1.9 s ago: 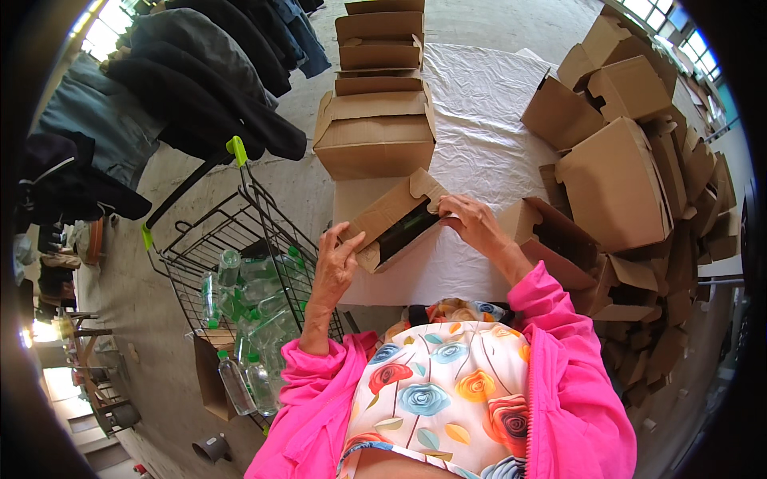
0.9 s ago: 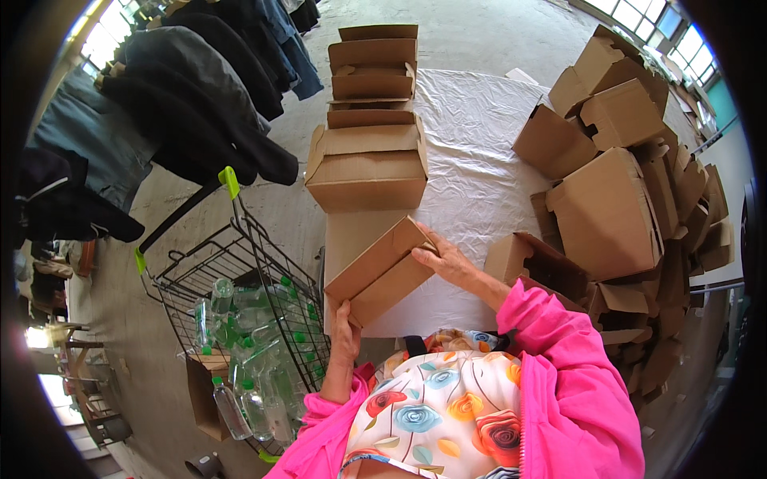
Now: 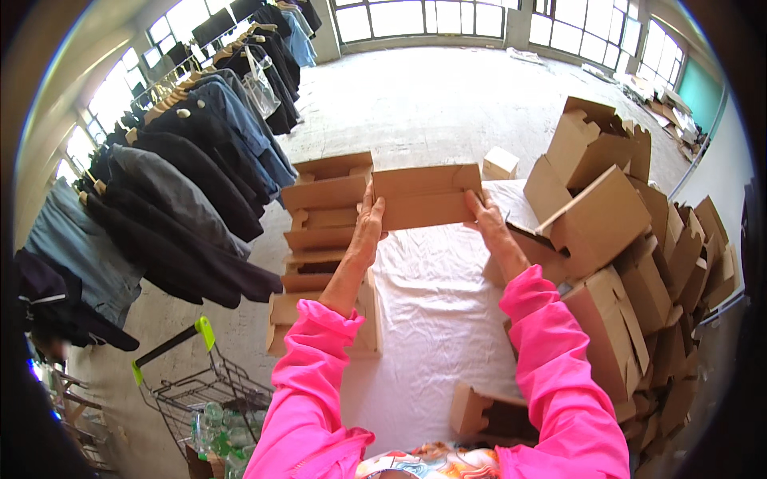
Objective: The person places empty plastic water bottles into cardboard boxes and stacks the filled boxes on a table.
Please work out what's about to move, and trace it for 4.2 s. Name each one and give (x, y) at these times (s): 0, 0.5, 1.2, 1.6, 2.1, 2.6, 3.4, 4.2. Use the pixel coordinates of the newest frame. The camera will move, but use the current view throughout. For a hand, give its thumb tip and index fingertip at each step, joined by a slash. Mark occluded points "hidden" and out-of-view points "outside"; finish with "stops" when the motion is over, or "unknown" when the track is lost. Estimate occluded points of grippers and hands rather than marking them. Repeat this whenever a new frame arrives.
narrow cardboard box: (491, 414) (491, 414) (491, 414) (491, 414) (507, 414) (468, 419) (378, 402) (396, 393)
left hand: (380, 198)/(371, 182) (392, 195)/(375, 184) (404, 228)/(410, 193) (448, 436)/(457, 401) (485, 404)/(475, 379) (438, 429)/(413, 379) (334, 431)/(321, 409) (267, 472)/(249, 453)
right hand: (469, 193)/(470, 187) (439, 194)/(446, 187) (438, 216)/(453, 201) (522, 373)/(533, 340) (534, 427)/(557, 409) (511, 427)/(510, 415) (434, 383)/(430, 379) (437, 384)/(437, 379)

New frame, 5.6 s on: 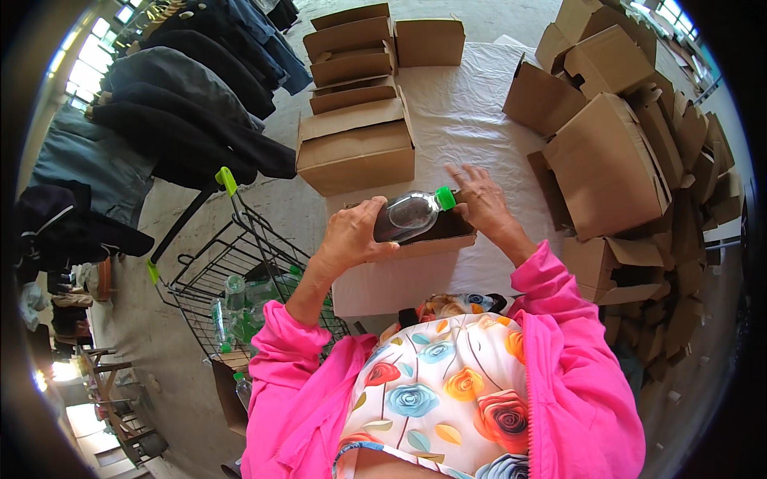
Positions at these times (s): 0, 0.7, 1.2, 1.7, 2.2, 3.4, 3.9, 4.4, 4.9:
narrow cardboard box: (429, 232) (406, 216) (424, 217) (426, 216) (423, 217) (425, 226) (422, 226) (465, 215) (470, 78)
clear plastic bottle with green cap: (406, 216) (422, 221) (423, 224) (423, 224) (423, 224) hidden hidden hidden hidden
left hand: (393, 248)/(383, 201) (404, 242)/(398, 219) (404, 217)/(413, 196) (390, 258)/(383, 223) (385, 248)/(363, 239) (392, 229)/(372, 202) (388, 226)/(368, 209) (434, 212)/(411, 181) (438, 66)/(421, 45)
right hand: (455, 192)/(450, 177) (434, 182)/(441, 180) (450, 186)/(453, 181) (455, 186)/(455, 180) (455, 184)/(458, 178) (461, 216)/(462, 197) (470, 211)/(460, 201) (514, 211)/(499, 206) (516, 92)/(503, 89)

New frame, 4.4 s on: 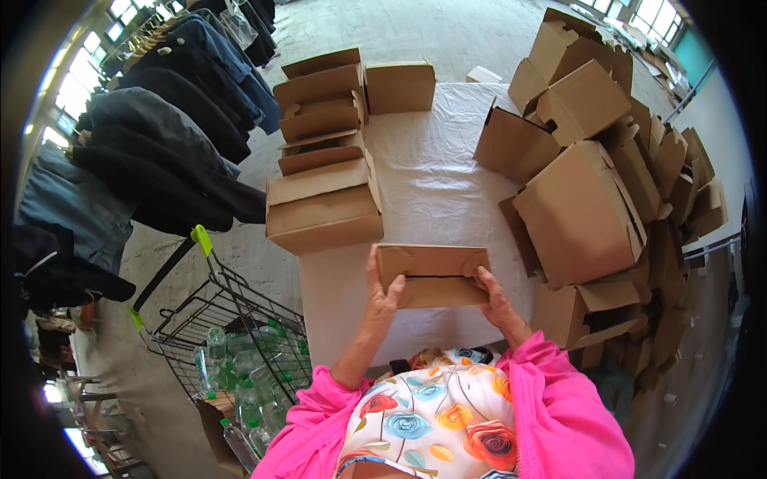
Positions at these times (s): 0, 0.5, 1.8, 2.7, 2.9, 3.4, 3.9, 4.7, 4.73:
narrow cardboard box: (433, 275) (438, 132) (409, 113) stops
medium cardboard box: (585, 314) (585, 314) (585, 314) (576, 343) (607, 339) (582, 262) (370, 297) (381, 310) (381, 310)
clear plastic bottle with green cap: hidden hidden hidden hidden hidden hidden (264, 379) (231, 364) (221, 372)
left hand: (401, 277)/(378, 246) (404, 123)/(387, 99) (444, 232)/(451, 199) (486, 308)/(487, 300) (480, 314)/(482, 305) (335, 342)/(340, 325) (268, 381)/(255, 373) (252, 372)/(227, 365) (244, 372)/(218, 368)
right hand: (482, 268)/(468, 261) (485, 144)/(472, 139) (561, 190)/(571, 167) (596, 340)/(596, 335) (618, 344)/(630, 339) (569, 353)/(635, 305) (387, 332)/(353, 294) (392, 339)/(382, 325) (393, 341)/(383, 327)

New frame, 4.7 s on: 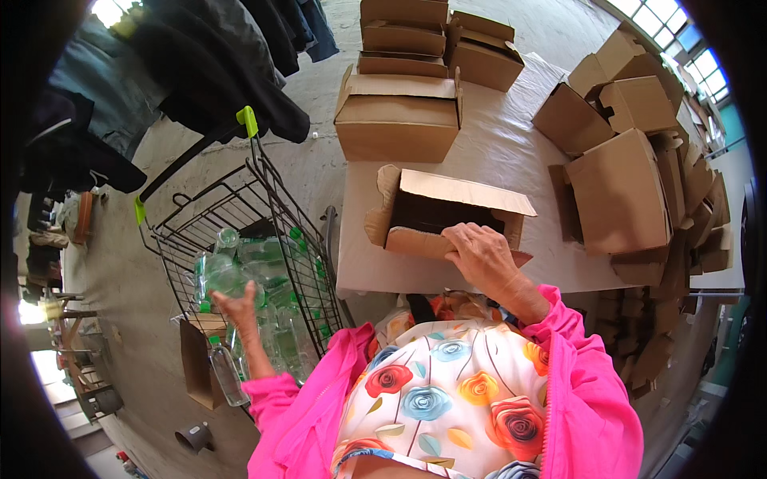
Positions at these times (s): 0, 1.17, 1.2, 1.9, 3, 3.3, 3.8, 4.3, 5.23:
medium cardboard box: (451, 218) (460, 220) (460, 218) (458, 225) (452, 220) (446, 222) (474, 229) (539, 132) (494, 78)
clear plastic bottle with green cap: (225, 279) (462, 247) (462, 240) hidden hidden hidden hidden hidden hidden
left hand: (252, 283)/(222, 275) (446, 276)/(462, 220) (445, 273)/(460, 218) (443, 206)/(444, 204) (404, 237)/(402, 213) (389, 219)/(363, 198) (421, 223)/(408, 195) (509, 103)/(495, 82) (469, 94)/(464, 75)
right hand: (451, 257)/(449, 237) (487, 234)/(482, 218) (487, 230)/(484, 212) (494, 217)/(486, 214) (489, 247)/(496, 209) (518, 224)/(509, 210) unknown

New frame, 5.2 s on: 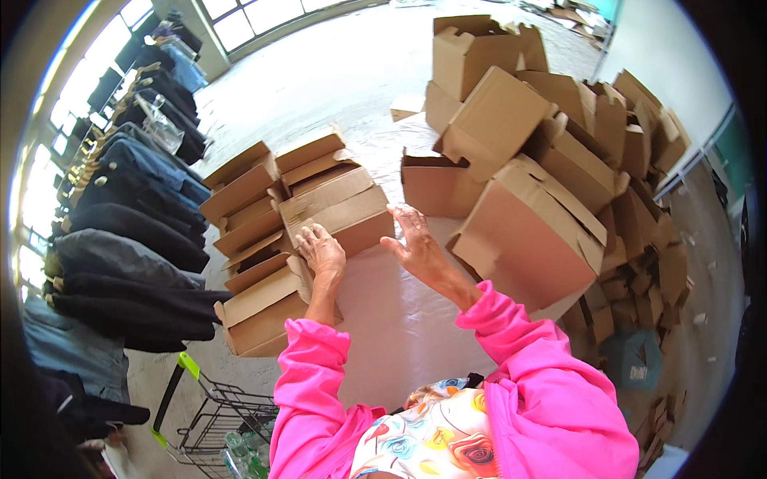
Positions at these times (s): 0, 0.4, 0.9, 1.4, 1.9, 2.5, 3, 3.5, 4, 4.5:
large cardboard box: (529, 235) (529, 235) (529, 235) (527, 243) (504, 233) (371, 346) (364, 372) (328, 377) (338, 338) (342, 339)
left hand: (330, 243)/(316, 226) (396, 331)/(390, 311) (454, 334)/(451, 315) (476, 270)/(481, 271) (426, 318)/(403, 274) (352, 404)/(305, 368) (354, 428)/(352, 415) (359, 422)/(352, 414) (326, 445)/(327, 430) (348, 474)/(317, 476)
right hand: (389, 237)/(395, 207) (572, 239)/(594, 218) (548, 272)/(564, 245) (542, 266)/(563, 227) (587, 278)/(560, 261) (428, 327)/(409, 332) (452, 328)/(448, 317) (398, 385)/(388, 370) (390, 357)/(391, 344) (392, 356)/(395, 339)

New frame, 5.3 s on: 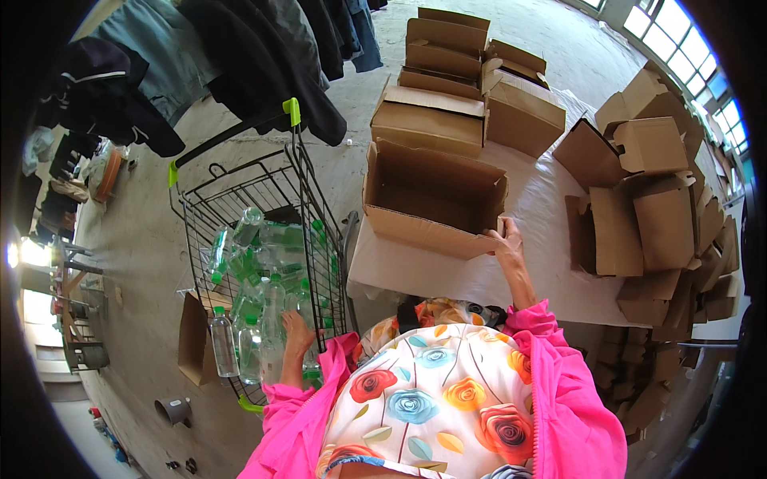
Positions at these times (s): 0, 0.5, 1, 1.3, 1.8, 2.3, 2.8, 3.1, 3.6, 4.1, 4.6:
large cardboard box: (434, 199) (432, 199) (424, 199) (427, 199) (429, 203) (425, 222) (433, 211) (434, 205) (436, 202) (429, 204) (435, 206)
clear plastic bottle with green cap: (302, 321) (301, 317) (299, 306) (248, 275) (525, 190) hidden hidden hidden hidden hidden hidden
left hand: (321, 333)/(292, 306) (310, 326)/(288, 306) (307, 319)/(284, 308) (231, 283)/(199, 258) (466, 229)/(481, 175) (432, 234)/(438, 211) (385, 234)/(341, 186) (396, 217)/(346, 175) (397, 222)/(351, 179) (373, 215)/(358, 161) (395, 210)/(398, 192)
right hand: (486, 231)/(494, 220) (485, 230)/(494, 221) (481, 232)/(489, 223) (483, 233)/(491, 224) (492, 230)/(498, 218) (488, 240)/(494, 225) (490, 227)/(495, 216) (498, 214)/(494, 210) (495, 217)/(504, 189) (465, 236)/(482, 200) (468, 226)/(487, 188)

